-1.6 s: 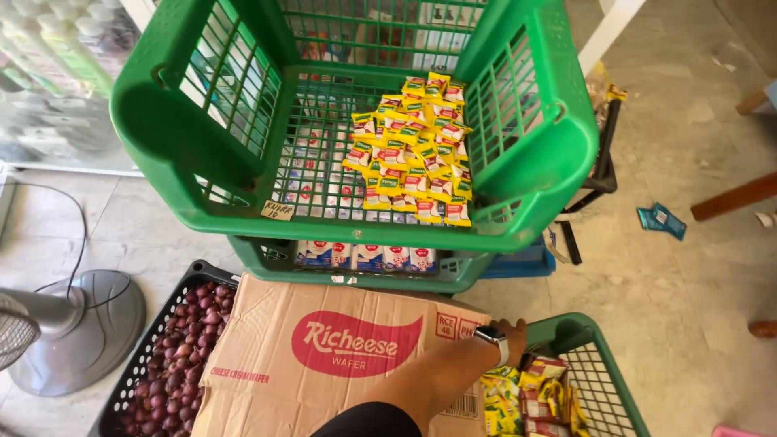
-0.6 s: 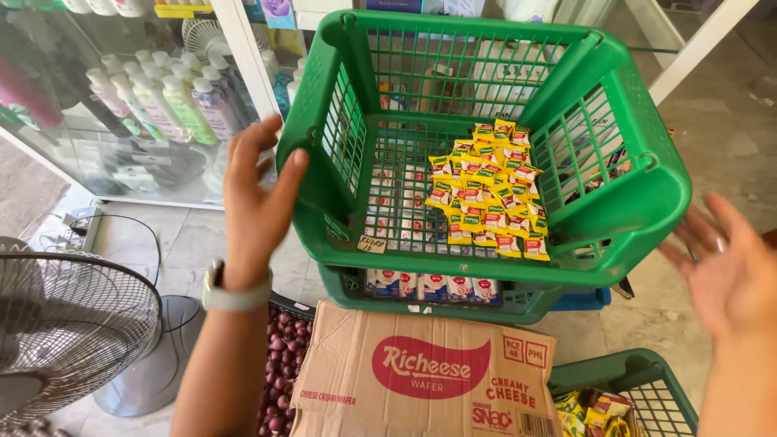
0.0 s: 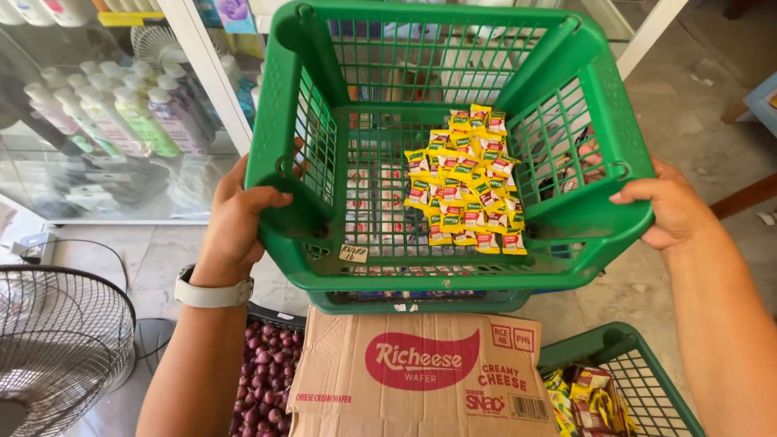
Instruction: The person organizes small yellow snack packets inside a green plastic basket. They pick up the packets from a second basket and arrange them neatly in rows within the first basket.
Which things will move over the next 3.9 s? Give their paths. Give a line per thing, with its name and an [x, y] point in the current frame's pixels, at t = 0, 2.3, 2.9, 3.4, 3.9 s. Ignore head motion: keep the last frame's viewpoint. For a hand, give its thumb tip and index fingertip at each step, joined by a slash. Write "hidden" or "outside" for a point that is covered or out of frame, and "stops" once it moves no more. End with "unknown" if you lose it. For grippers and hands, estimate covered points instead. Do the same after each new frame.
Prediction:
bright green plastic basket: [447, 158] outside outside [746, 372] [746, 372]
dark green basket of white packs: [419, 300] [419, 300] [419, 300] [419, 300] [435, 215]
left hand: [282, 198]/[293, 143] [660, 356]/[653, 329] [623, 392]/[616, 365] [557, 304]/[559, 267] [335, 205]/[328, 202]

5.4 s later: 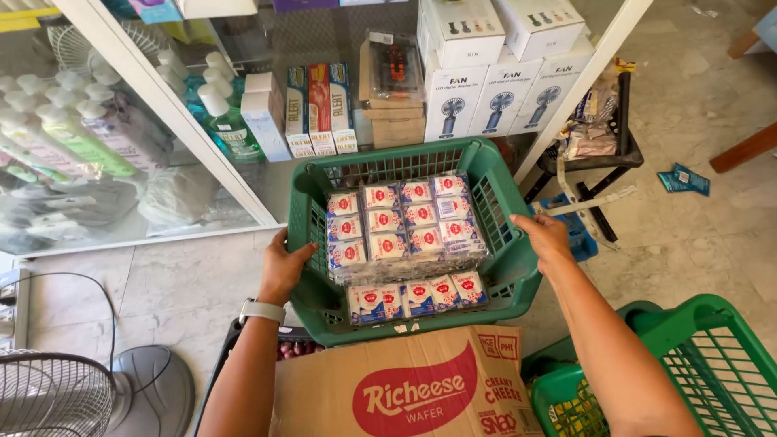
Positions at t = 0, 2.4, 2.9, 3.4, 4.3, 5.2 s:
bright green plastic basket: [680, 388] outside [723, 292] [657, 252] [408, 200] [425, 194]
dark green basket of white packs: [410, 240] [400, 255] stops
Richeese cardboard box: [407, 395] [407, 395] [419, 425] [416, 399] stops
left hand: [314, 246]/[301, 228] [742, 329]/[710, 268] [479, 349]/[456, 286] [407, 261]/[407, 251] [264, 258]/[258, 238] [265, 276]/[256, 247]

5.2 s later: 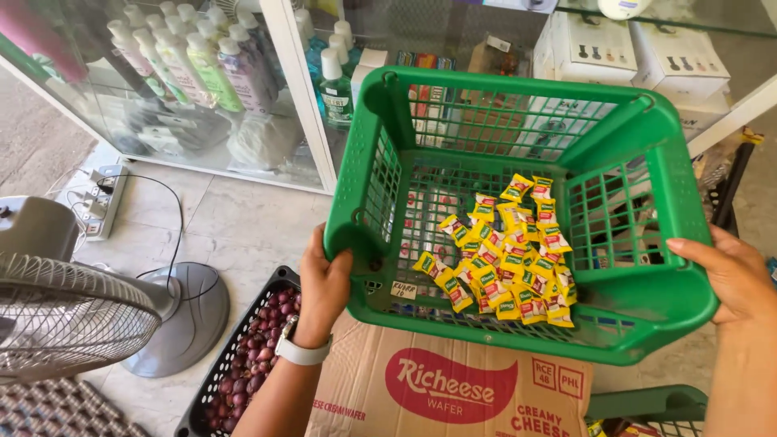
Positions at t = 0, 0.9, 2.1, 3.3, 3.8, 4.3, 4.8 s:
Richeese cardboard box: [449, 395] [449, 395] [449, 395] [451, 419] [454, 411] stops
pile of small yellow packets: [507, 257] [507, 257] [507, 257] [507, 257] [507, 257] [507, 257] [503, 238]
left hand: [345, 251]/[345, 223] [348, 247]/[346, 215] [353, 239]/[353, 208] [345, 384]/[316, 329] [351, 379]/[330, 334] [398, 351]/[408, 331] [482, 263]/[494, 231]
right hand: [675, 247]/[672, 224] [684, 236]/[678, 220] [673, 227]/[675, 223] outside/[596, 420] [590, 435]/[614, 425] [579, 416]/[611, 385] [493, 290]/[499, 247]

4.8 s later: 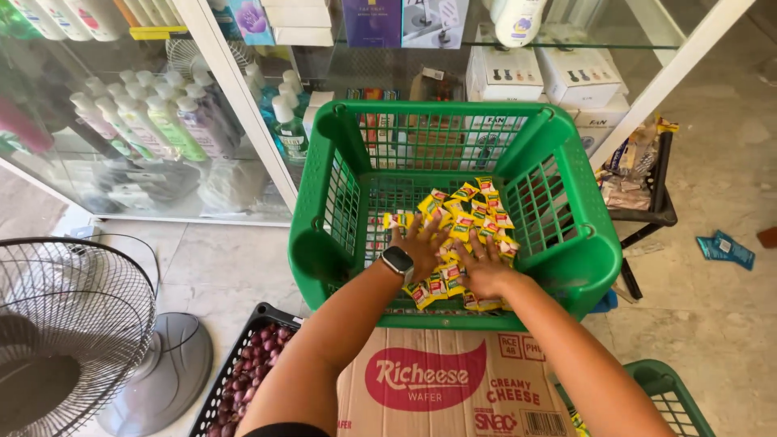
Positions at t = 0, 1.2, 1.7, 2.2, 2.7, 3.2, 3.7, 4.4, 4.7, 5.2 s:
dark green basket of assorted sachets: [649, 407] [649, 407] [649, 407] [649, 407] [649, 407] [649, 407] outside outside stops
pile of small yellow packets: [459, 240] [449, 235] [447, 233] [451, 230] [443, 234] stops
left hand: [444, 264]/[451, 236] [414, 270]/[436, 244] [434, 270]/[455, 251] [440, 267]/[451, 248] [436, 290]/[449, 260] [588, 424]/[619, 426] [554, 433]/outside [552, 434]/[551, 433] [555, 426]/[558, 428] [573, 412]/[584, 406]
right hand: [458, 287]/[459, 249] [470, 272]/[478, 254] [473, 278]/[476, 259] [474, 295]/[466, 269] [500, 300]/[498, 265] outside outside [514, 408]/[510, 395] [555, 413]/[568, 407] [579, 423]/[588, 420]

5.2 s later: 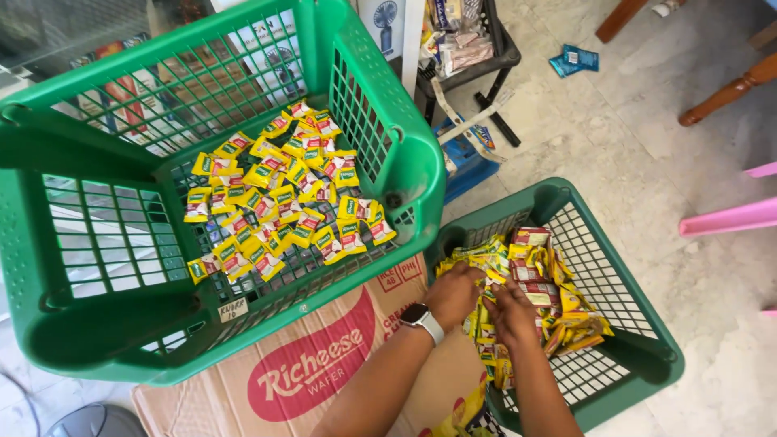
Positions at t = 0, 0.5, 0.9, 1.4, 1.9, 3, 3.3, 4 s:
pile of small yellow packets: [282, 194] [282, 194] [282, 194] [277, 174] [283, 191] stops
small yellow packet: [492, 285] [509, 239] [301, 168] hidden hidden hidden hidden hidden
left hand: [478, 292]/[486, 281] [490, 261]/[491, 245] [318, 178]/[314, 159] [326, 196]/[322, 178] [298, 199]/[288, 168] [299, 150]/[297, 119] [256, 162]/[259, 143] [268, 181]/[257, 152]
right hand: [497, 289]/[503, 282] [512, 246]/[527, 241] [329, 184]/[322, 162] [358, 201]/[346, 188] [322, 186]/[314, 161] [308, 169]/[300, 148] [304, 172]/[308, 157] [294, 197]/[285, 154]

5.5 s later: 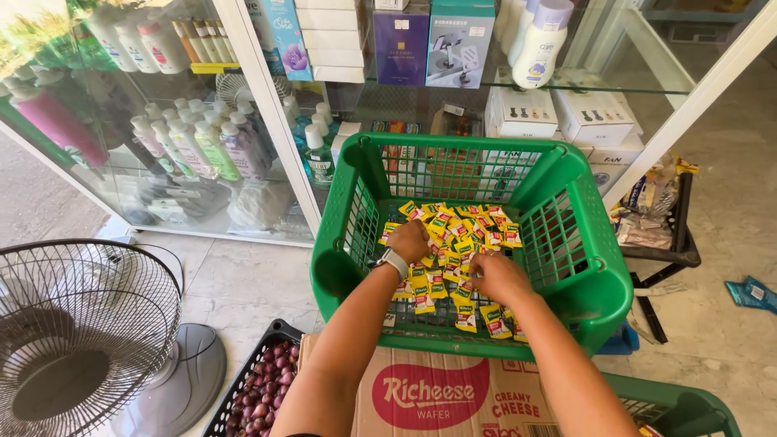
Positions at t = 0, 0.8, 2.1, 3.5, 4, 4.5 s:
pile of small yellow packets: [452, 257] [451, 246] [451, 258] [443, 244] stops
left hand: [432, 254]/[426, 243] [417, 292]/[415, 287] [443, 260]/[427, 234] [533, 268]/[543, 242] outside outside
right hand: [466, 289]/[473, 277] [479, 327]/[474, 319] [484, 307]/[490, 281] [632, 378]/[634, 348] unknown

